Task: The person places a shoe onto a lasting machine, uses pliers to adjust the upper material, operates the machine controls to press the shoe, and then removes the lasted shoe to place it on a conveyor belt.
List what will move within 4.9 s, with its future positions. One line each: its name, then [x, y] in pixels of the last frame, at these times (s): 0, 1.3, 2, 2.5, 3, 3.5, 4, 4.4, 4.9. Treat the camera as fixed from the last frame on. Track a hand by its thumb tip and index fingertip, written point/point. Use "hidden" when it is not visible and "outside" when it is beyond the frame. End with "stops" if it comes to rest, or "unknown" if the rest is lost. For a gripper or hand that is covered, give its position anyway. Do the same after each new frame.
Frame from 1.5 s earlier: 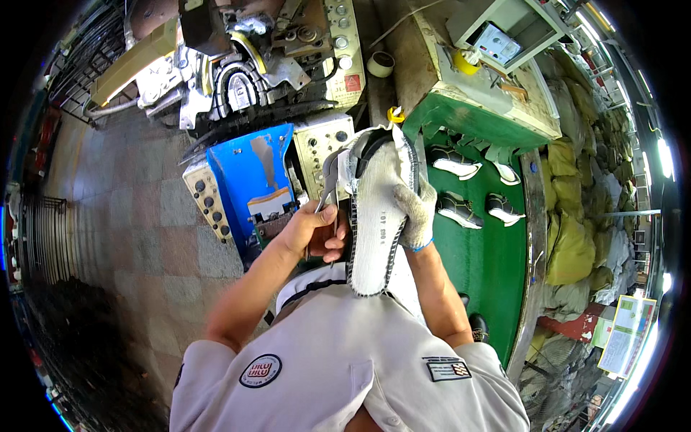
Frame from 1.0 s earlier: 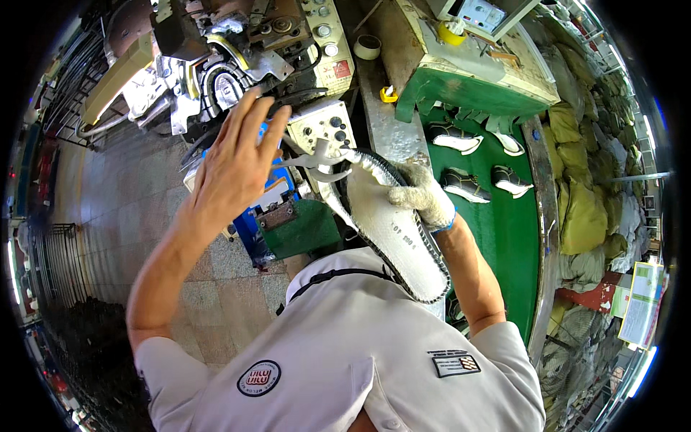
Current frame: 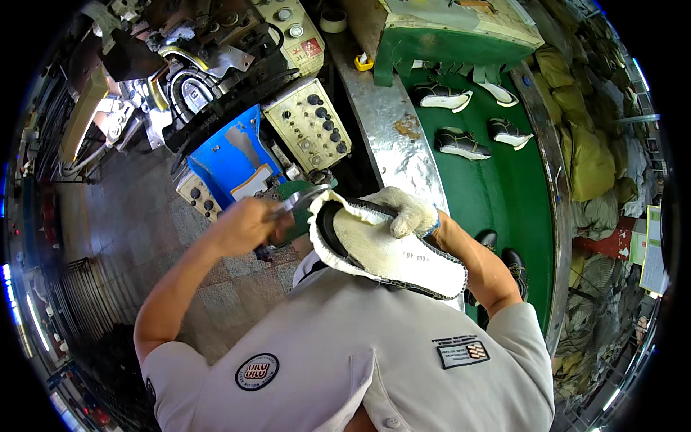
metal pliers: [299, 200] [317, 218] [377, 132] outside [451, 2] stops
black shoe with white edge: [387, 246] [396, 264] [448, 207] [468, 224] [457, 170] [417, 170] [349, 159] [296, 182] [239, 161]
left hand: [288, 225]/[285, 222] [318, 244]/[302, 273] [377, 142]/[371, 153] [443, 4]/outside [457, 125]/[444, 126] [402, 112]/[382, 117] [337, 151]/[324, 148] [265, 180]/[241, 185] [223, 135]/[202, 175]
right hand: [397, 237]/[348, 219] [399, 282]/[367, 259] [451, 178]/[434, 176] [476, 202]/[467, 198] [465, 152]/[466, 131] [423, 147]/[417, 118] [356, 178]/[356, 123] [336, 160]/[340, 143] [346, 90]/[329, 84]

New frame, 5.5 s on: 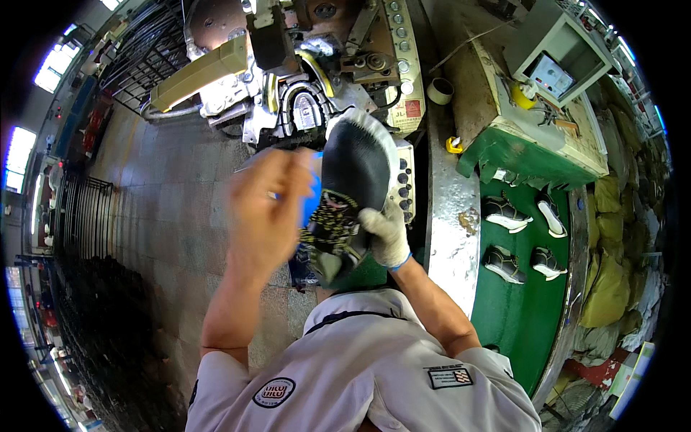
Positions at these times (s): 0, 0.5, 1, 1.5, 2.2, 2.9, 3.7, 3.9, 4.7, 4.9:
black shoe with white edge: [348, 194] [327, 182] [310, 149] [309, 147] [309, 147] [309, 148] [311, 149] [313, 150] [305, 154] [305, 147]
left hand: [309, 161]/[310, 163] [296, 151]/[296, 151] [286, 136]/[285, 130] [284, 136]/[291, 129] [289, 156]/[302, 148] [285, 151]/[307, 151] [288, 151]/[307, 149] [291, 152]/[310, 153] [324, 161]/[296, 148] [321, 157]/[300, 149]
right hand: [361, 217]/[351, 189] [347, 160]/[333, 163] [327, 126]/[323, 129] [324, 125]/[319, 127] [323, 123]/[317, 129] [326, 139]/[323, 139] [327, 139]/[322, 143] [329, 140]/[322, 144] [376, 203]/[384, 188] [359, 243]/[376, 209]

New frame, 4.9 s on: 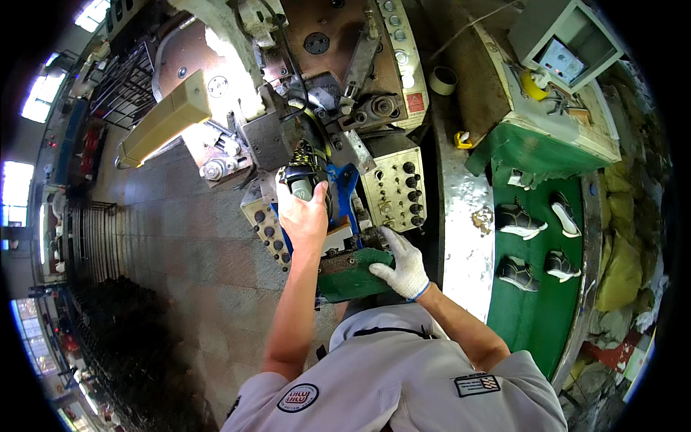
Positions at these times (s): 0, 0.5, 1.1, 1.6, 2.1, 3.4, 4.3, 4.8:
black shoe with white edge: [303, 173] [300, 175] [300, 178] [315, 188] [438, 280] [527, 305] [520, 284] [518, 295]
black shoe with yellow laces: [517, 274] [517, 274] [517, 274] [517, 274] [517, 274] [517, 274] [517, 274] [504, 313]
left hand: [322, 184]/[299, 175] [318, 186]/[294, 179] [321, 185]/[292, 174] [315, 206]/[313, 196] [373, 263]/[378, 248] [534, 305]/[540, 269] [464, 269]/[460, 257] [457, 276]/[453, 266]
right hand: [371, 268]/[387, 229] [366, 269]/[378, 227] [368, 266]/[381, 225] [411, 222]/[398, 203] [464, 251]/[445, 204] [539, 289]/[535, 276] [524, 284]/[520, 298] [515, 291]/[519, 291]

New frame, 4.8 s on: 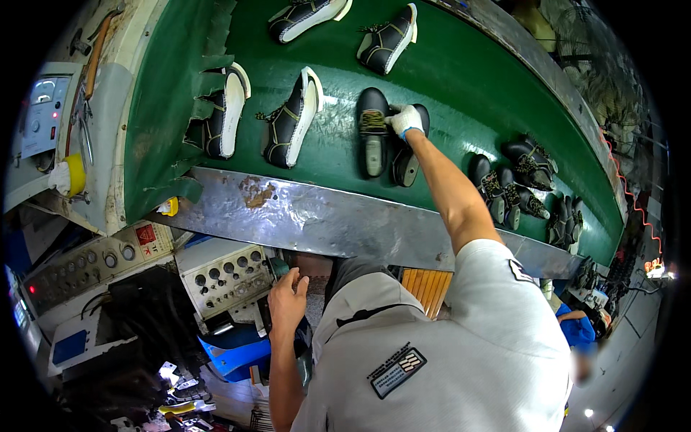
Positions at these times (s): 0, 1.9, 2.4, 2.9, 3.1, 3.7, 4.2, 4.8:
black shoe with white edge: [292, 119] [215, 339] [222, 411] [205, 413] [203, 399] [202, 399] [204, 397] [211, 404]
black shoe with yellow laces: [410, 146] [425, 160] stops
left hand: [304, 279]/[295, 271] [220, 343]/[215, 333] [219, 389]/[216, 382] [211, 394]/[207, 387] [213, 387]/[206, 374] [212, 384]/[209, 370] [212, 382]/[207, 371] [222, 405]/[219, 393]
right hand: [388, 116]/[393, 106] [244, 322]/[230, 312] [214, 387]/[215, 380] [194, 391]/[190, 380] [192, 376]/[193, 369] [192, 374]/[196, 372] [196, 366]/[203, 364] [209, 328]/[208, 312]

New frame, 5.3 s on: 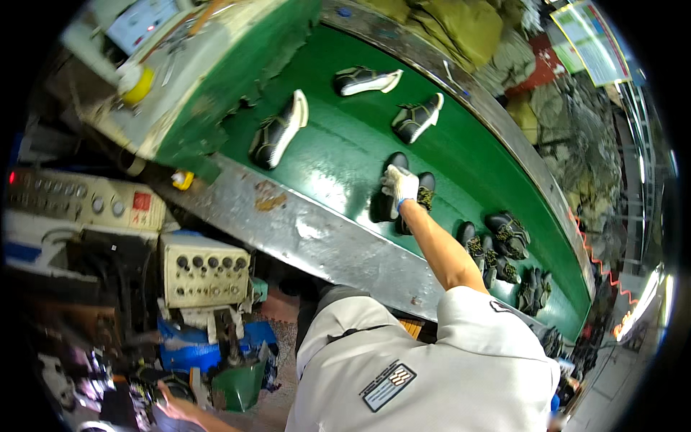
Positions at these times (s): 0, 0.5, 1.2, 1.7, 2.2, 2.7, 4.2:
black shoe with white edge: [151, 389] [153, 389] [155, 389] [187, 385] hidden hidden hidden
black shoe with white and orange edge: [418, 118] [431, 125] [251, 216] [165, 383] [145, 385] [143, 377] [154, 383]
left hand: [159, 382]/[158, 384] [154, 370]/[155, 376] [161, 381]/[155, 384] [178, 399]/[166, 396] [156, 384]/[152, 371] [152, 375]/[155, 357] [234, 349]/[224, 351]
right hand: [390, 167]/[392, 167] [410, 124]/[419, 135] [280, 201]/[259, 207] [174, 348]/[172, 347] [146, 357]/[146, 346] [144, 349]/[145, 348] [183, 306]/[183, 299]

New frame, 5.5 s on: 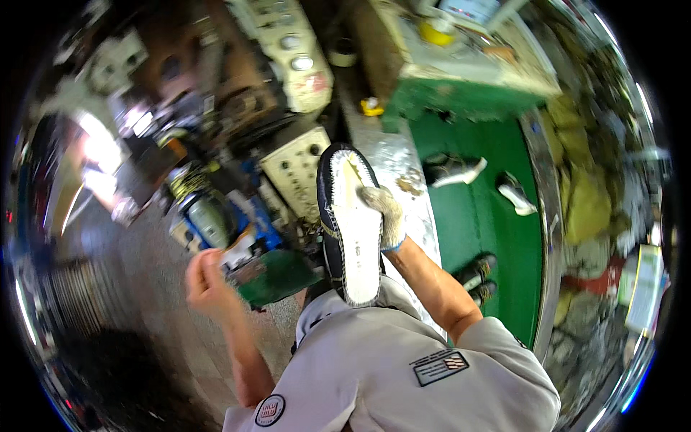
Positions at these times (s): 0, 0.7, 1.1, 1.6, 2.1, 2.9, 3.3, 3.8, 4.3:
black shoe with white edge: [350, 225] [474, 261] [474, 261] [474, 261] [474, 261] [474, 261] [474, 261] hidden hidden
black shoe with white and orange edge: [200, 200] [211, 217] [324, 221] [362, 228] [418, 221] [465, 251] [464, 234] hidden hidden
black shoe with white and orange edge: [453, 170] [453, 170] [453, 170] [453, 170] [453, 170] [453, 170] [455, 180] [370, 188] [217, 204]
left hand: [211, 253]/[210, 250] [201, 232]/[206, 221] [283, 256]/[328, 228] [365, 204]/[359, 170] [443, 223]/[434, 182] [387, 210]/[383, 201] [359, 242]/[355, 238] [315, 181]/[305, 171] [197, 202]/[190, 195]
right hand: [366, 192]/[343, 187] [431, 200]/[439, 192] [361, 179]/[320, 159] [360, 248]/[373, 182] [420, 240]/[448, 190] [468, 217]/[483, 220] [444, 176]/[448, 182] [393, 184]/[366, 180] [240, 182]/[233, 179]

